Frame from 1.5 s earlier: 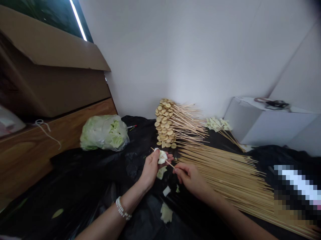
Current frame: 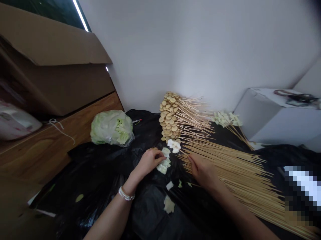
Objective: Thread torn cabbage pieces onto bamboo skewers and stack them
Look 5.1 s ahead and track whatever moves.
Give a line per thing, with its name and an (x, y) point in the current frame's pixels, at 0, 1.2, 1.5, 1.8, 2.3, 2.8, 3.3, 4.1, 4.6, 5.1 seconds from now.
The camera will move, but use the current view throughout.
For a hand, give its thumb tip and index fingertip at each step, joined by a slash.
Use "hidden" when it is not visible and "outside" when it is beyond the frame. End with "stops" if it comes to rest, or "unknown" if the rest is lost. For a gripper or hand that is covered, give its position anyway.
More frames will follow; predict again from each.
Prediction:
bamboo skewer with cabbage: (181, 151) (178, 154) (176, 155) (176, 156) (176, 157) (174, 157) (173, 158) (175, 145) (234, 123) (235, 126)
small pale cabbage piece: (166, 153) (158, 144) (155, 142) (156, 144) (159, 146) (160, 149) (160, 150) (158, 137) hidden hidden
left hand: (166, 158)/(166, 160) (159, 147)/(156, 142) (157, 145)/(154, 140) (158, 146)/(154, 145) (162, 149)/(159, 148) (158, 144)/(159, 147) (160, 147)/(161, 148) (156, 143)/(157, 139) (160, 145)/(163, 145) (160, 145)/(162, 145)
right hand: (190, 159)/(187, 161) (188, 161)/(184, 160) (187, 162)/(183, 162) (187, 163)/(183, 164) (186, 163)/(182, 164) (185, 164)/(181, 165) (184, 165)/(180, 167) (196, 155)/(194, 158) (239, 132)/(236, 132) (242, 132)/(238, 133)

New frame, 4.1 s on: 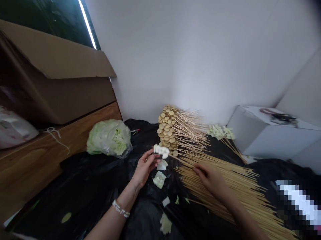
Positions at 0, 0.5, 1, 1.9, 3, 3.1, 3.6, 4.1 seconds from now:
bamboo skewer with cabbage: (174, 157) (228, 136) (230, 140) (231, 142) hidden hidden hidden hidden
left hand: (155, 155)/(156, 151) (159, 157)/(162, 157) (159, 157)/(161, 156) (161, 158)/(162, 158) (161, 158)/(162, 158) stops
right hand: (194, 168)/(193, 171) (234, 145)/(232, 145) (237, 146)/(233, 146) (198, 159)/(196, 161) (196, 167)/(189, 165) (195, 167)/(189, 164) (188, 169)/(187, 173) (186, 169)/(186, 172)

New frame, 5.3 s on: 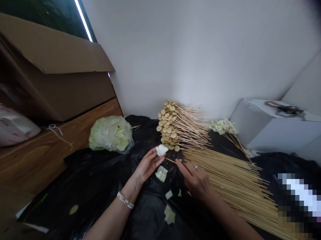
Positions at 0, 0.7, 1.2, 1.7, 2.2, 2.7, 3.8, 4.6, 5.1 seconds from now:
bamboo skewer: (175, 162) (175, 162) (175, 162) (175, 163) (175, 162) (175, 164) (173, 167) stops
white cabbage piece: (161, 150) (161, 153) (162, 154) (164, 156) (157, 151) (159, 152) (153, 152) stops
left hand: (158, 152)/(159, 148) (161, 155)/(160, 152) (162, 156)/(160, 153) (165, 157)/(160, 155) (161, 153)/(161, 153) (163, 154)/(163, 157) (154, 148)/(160, 152) (156, 149)/(163, 154) (157, 149)/(161, 151)
right hand: (185, 171)/(177, 161) (185, 169)/(177, 160) (185, 169)/(178, 160) (184, 171)/(177, 162) (183, 168)/(181, 170) (182, 169)/(180, 174) (179, 172)/(178, 176) (175, 173)/(175, 181) (176, 171)/(174, 178)

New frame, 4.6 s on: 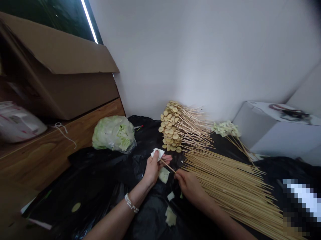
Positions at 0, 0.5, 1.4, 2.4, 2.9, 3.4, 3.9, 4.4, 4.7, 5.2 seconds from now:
bamboo skewer: (174, 171) (174, 169) (178, 162) (181, 161) (176, 168) stops
white cabbage piece: (157, 153) (158, 153) (173, 155) (178, 154) (171, 162) stops
small pale cabbage piece: hidden hidden (165, 172) (163, 156) (155, 150) (157, 151) (158, 151) (158, 152) (162, 155) (161, 154)
left hand: (159, 150)/(165, 155) (159, 150)/(162, 152) (160, 150)/(168, 152) (162, 153)/(159, 154) (155, 149)/(153, 149) (155, 149)/(154, 149) (156, 150)/(155, 148) (158, 150)/(155, 151) (162, 153)/(160, 153) (159, 152)/(156, 150)
right hand: (177, 174)/(176, 183) (177, 172)/(176, 180) (180, 165)/(177, 171) (184, 164)/(180, 169) (180, 170)/(179, 177) stops

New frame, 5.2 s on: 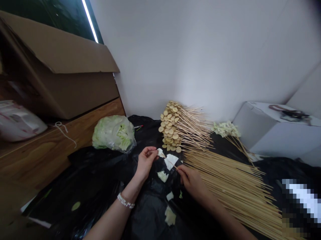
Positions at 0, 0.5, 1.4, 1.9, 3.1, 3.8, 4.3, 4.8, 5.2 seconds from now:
pale green cabbage piece: (163, 176) (163, 176) (163, 176) (163, 176) (161, 158) (157, 151) stops
left hand: (159, 151)/(156, 150) (157, 150)/(155, 150) (162, 153)/(159, 148) (166, 157)/(163, 158) (162, 158)/(160, 157) (157, 150)/(156, 148) (158, 151)/(159, 149) (160, 152)/(156, 151) (160, 152)/(157, 152)
right hand: (179, 170)/(176, 176) (179, 171)/(171, 172) (178, 171)/(171, 170) (178, 171)/(171, 170) (182, 168)/(176, 166) (180, 171)/(173, 172) stops

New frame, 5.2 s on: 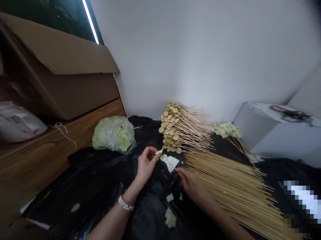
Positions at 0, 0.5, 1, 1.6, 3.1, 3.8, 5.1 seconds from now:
bamboo skewer: (175, 168) (175, 168) (174, 168) (173, 169) (174, 169) (176, 167) (231, 137)
white cabbage piece: (172, 163) (172, 163) (171, 163) (170, 165) (171, 164) (171, 161) (227, 132)
left hand: (160, 153)/(157, 153) (158, 151)/(154, 147) (157, 151)/(157, 149) (157, 151)/(153, 151) (161, 153)/(160, 154) (159, 151)/(159, 151) (166, 157)/(166, 157)
right hand: (179, 173)/(173, 174) (179, 173)/(172, 173) (179, 173)/(173, 177) (179, 174)/(174, 179) (179, 173)/(174, 178) (180, 171)/(179, 174) (232, 137)/(229, 135)

